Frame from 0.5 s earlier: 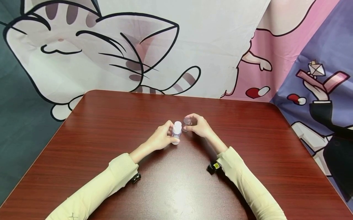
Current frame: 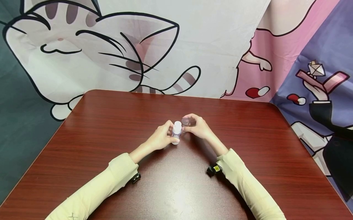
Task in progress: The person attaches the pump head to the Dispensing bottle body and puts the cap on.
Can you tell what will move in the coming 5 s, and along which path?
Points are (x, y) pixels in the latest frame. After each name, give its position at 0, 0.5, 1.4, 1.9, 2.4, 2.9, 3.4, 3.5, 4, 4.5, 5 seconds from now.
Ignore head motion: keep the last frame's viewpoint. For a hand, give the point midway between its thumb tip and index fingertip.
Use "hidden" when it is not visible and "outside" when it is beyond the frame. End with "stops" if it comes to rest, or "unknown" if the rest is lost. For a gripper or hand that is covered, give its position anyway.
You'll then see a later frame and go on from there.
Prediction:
clear plastic bottle cap: (185, 123) (184, 122) (184, 114) (185, 110) (184, 111) (182, 114) (179, 117) (179, 118) (178, 122) (178, 124) (177, 126)
right hand: (182, 124) (180, 122) (181, 115) (182, 110) (181, 110) (179, 114) (178, 118) (177, 119) (177, 123) (176, 125) (175, 126)

